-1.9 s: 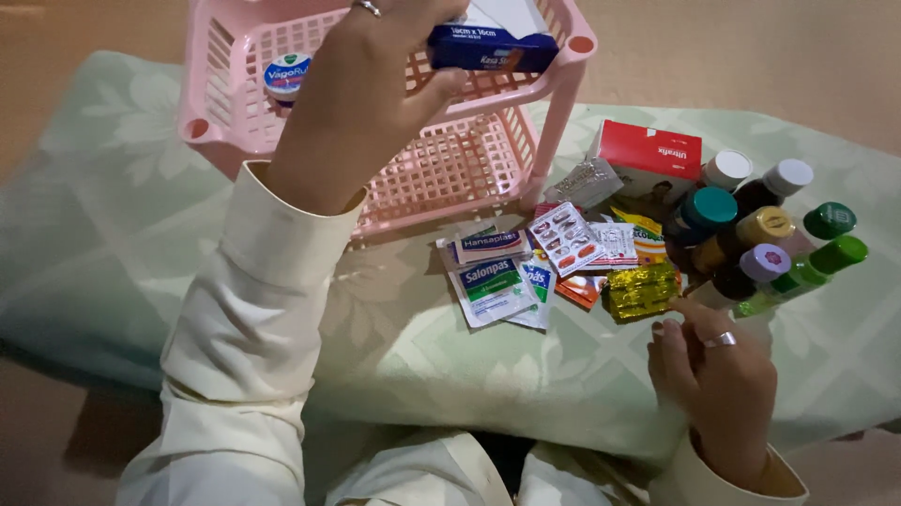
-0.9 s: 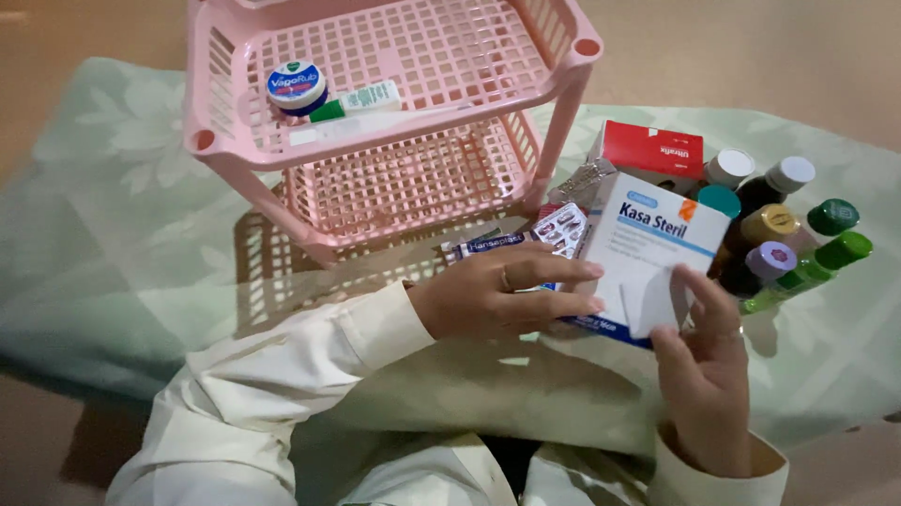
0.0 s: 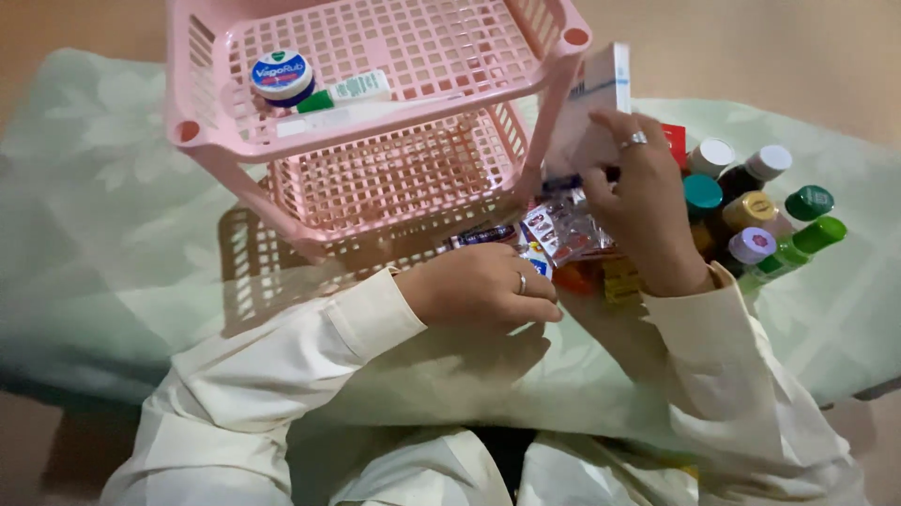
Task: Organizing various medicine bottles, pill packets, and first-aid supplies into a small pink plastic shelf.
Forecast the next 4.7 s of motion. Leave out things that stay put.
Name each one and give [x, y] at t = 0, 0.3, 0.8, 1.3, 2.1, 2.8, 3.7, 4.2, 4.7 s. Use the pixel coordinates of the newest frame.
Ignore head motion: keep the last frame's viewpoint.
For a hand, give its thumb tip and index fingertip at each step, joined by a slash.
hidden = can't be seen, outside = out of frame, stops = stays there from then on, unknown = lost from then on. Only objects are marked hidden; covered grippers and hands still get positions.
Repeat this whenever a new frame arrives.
white and blue Kasa Steril box: [591, 115] [597, 124] [577, 152] [591, 155] stops
small VapoRub jar: [282, 77] [282, 77] [282, 77] [282, 77] [282, 77] [332, 21] [547, 321] [566, 308] [563, 313]
small white tube with green cap: [345, 93] [345, 93] [345, 93] [345, 93] [345, 93] [345, 93] [345, 93] [345, 93] [370, 86]
left hand: [527, 317]/[552, 315] [525, 320]/[547, 317] [524, 322]/[544, 316] [525, 325]/[551, 324] [314, 83]/[323, 46] [337, 62]/[322, 41] [543, 299]/[545, 287] [538, 320]/[557, 305] [364, 93]/[344, 67]
right hand: [594, 167]/[598, 113] [607, 166]/[608, 119] [602, 172]/[614, 133] [655, 332]/[646, 311] [600, 336]/[596, 331] stops

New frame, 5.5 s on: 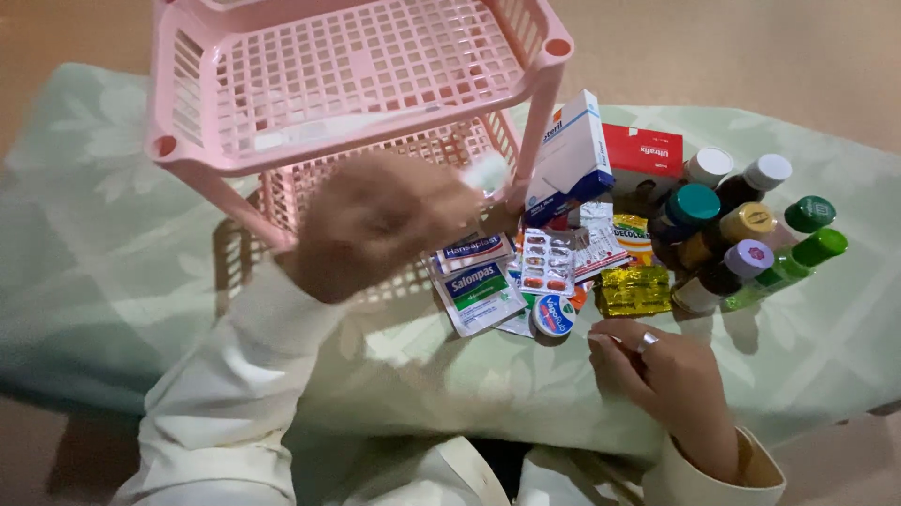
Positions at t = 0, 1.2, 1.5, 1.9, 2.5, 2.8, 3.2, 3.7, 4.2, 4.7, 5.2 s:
small white tube with green cap: [483, 176] [501, 232] stops
white digital thermometer: [338, 126] [369, 123] [364, 112] [469, 267] [531, 286] [545, 302] [559, 315] [553, 310] [545, 298] [547, 317] [576, 301]
left hand: [459, 215]/[473, 212] [381, 136]/[327, 125] [378, 130]/[335, 99] [491, 274]/[500, 247] [522, 305]/[533, 280] [508, 324]/[515, 322] [496, 357]/[509, 363] [486, 340]/[499, 356] [506, 320]/[529, 318] [503, 339]/[536, 336] [517, 319]/[559, 301]
right hand: [599, 346]/[600, 333] [600, 346]/[601, 333] [598, 347]/[600, 333] [605, 348]/[603, 336] [597, 328]/[587, 301] [604, 328]/[600, 284] [597, 320]/[593, 308] [614, 318]/[614, 308] [638, 309]/[632, 310] [616, 322]/[609, 309] [632, 316]/[636, 299]

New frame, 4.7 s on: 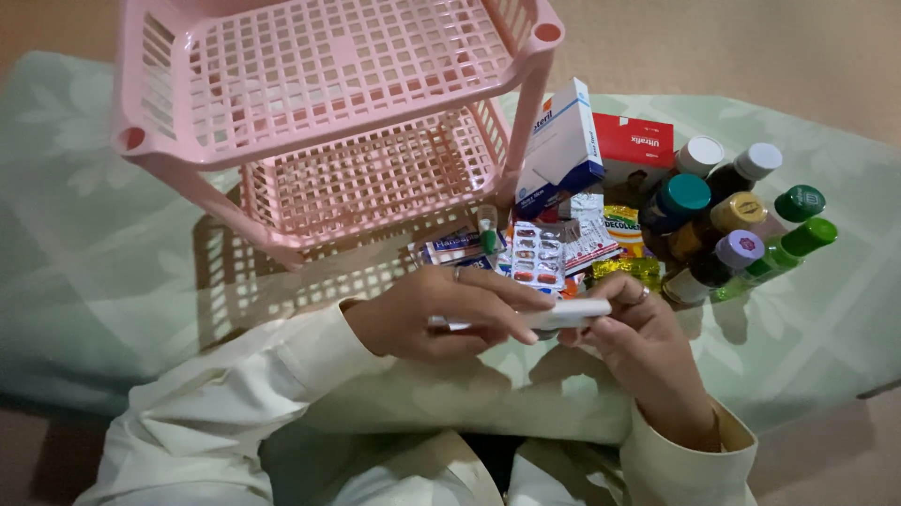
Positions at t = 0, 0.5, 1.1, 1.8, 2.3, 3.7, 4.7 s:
white digital thermometer: [535, 316] [565, 300] [557, 339] [544, 303] [542, 312] [544, 318] [538, 337]
left hand: [490, 340]/[523, 337] [504, 320]/[546, 301] [530, 350]/[533, 324] [519, 320]/[532, 273] [522, 335]/[539, 276] [524, 333]/[539, 285] [514, 351]/[537, 318]
right hand: [605, 320]/[597, 307] [621, 315]/[624, 297] [567, 351]/[573, 328] [587, 318]/[578, 294] [590, 316]/[588, 306] [589, 327]/[588, 313] [577, 347]/[557, 326]

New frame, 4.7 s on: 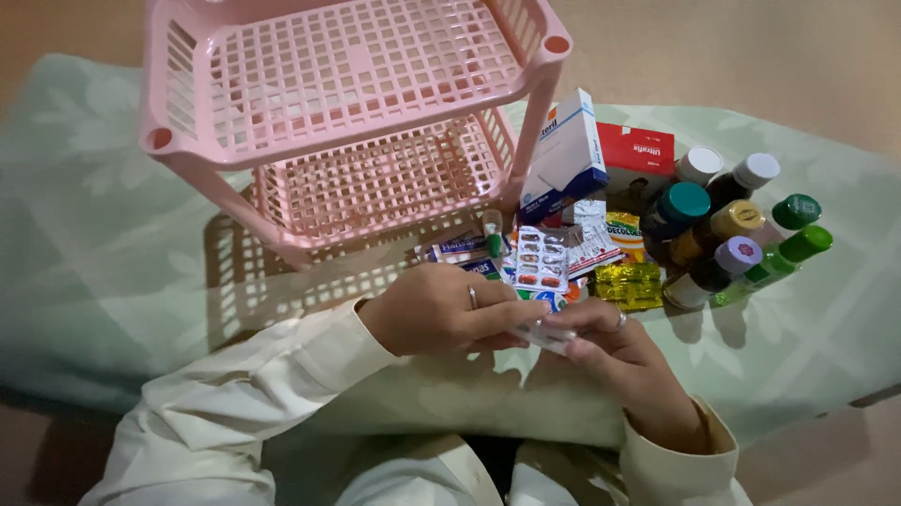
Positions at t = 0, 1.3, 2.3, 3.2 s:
left hand: [519, 347]/[542, 315] [467, 266]/[455, 267] [451, 259]/[479, 227] [460, 338]/[508, 315]
right hand: [579, 345]/[559, 325] [589, 314]/[588, 276] [582, 316]/[571, 295] [815, 308]/outside

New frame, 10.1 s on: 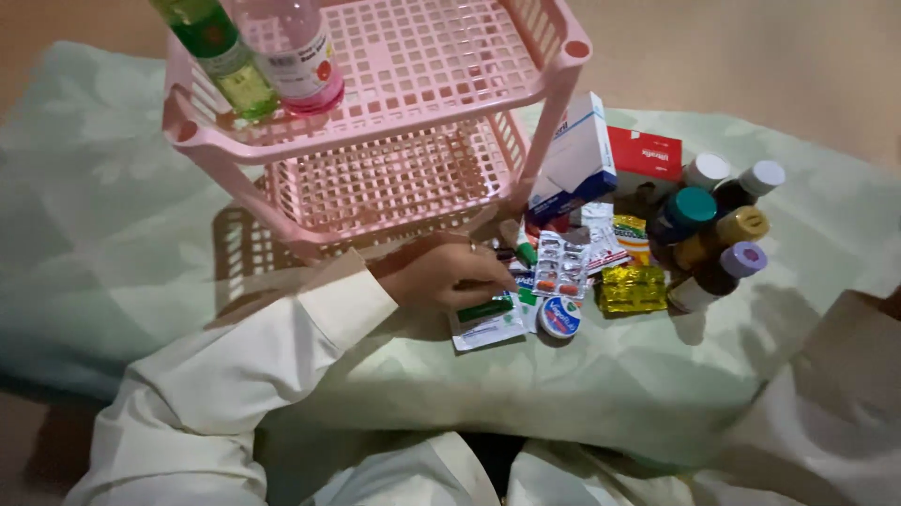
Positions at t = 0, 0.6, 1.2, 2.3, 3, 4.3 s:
dark bottle with white cap and blue label: [745, 188] [745, 188] [754, 192] [376, 40] [363, 43] [377, 50]
right hand: [843, 195]/[852, 165] [756, 207]/[756, 162] [739, 225]/[732, 193] [369, 58]/[377, 14] [373, 67]/[366, 16] unknown

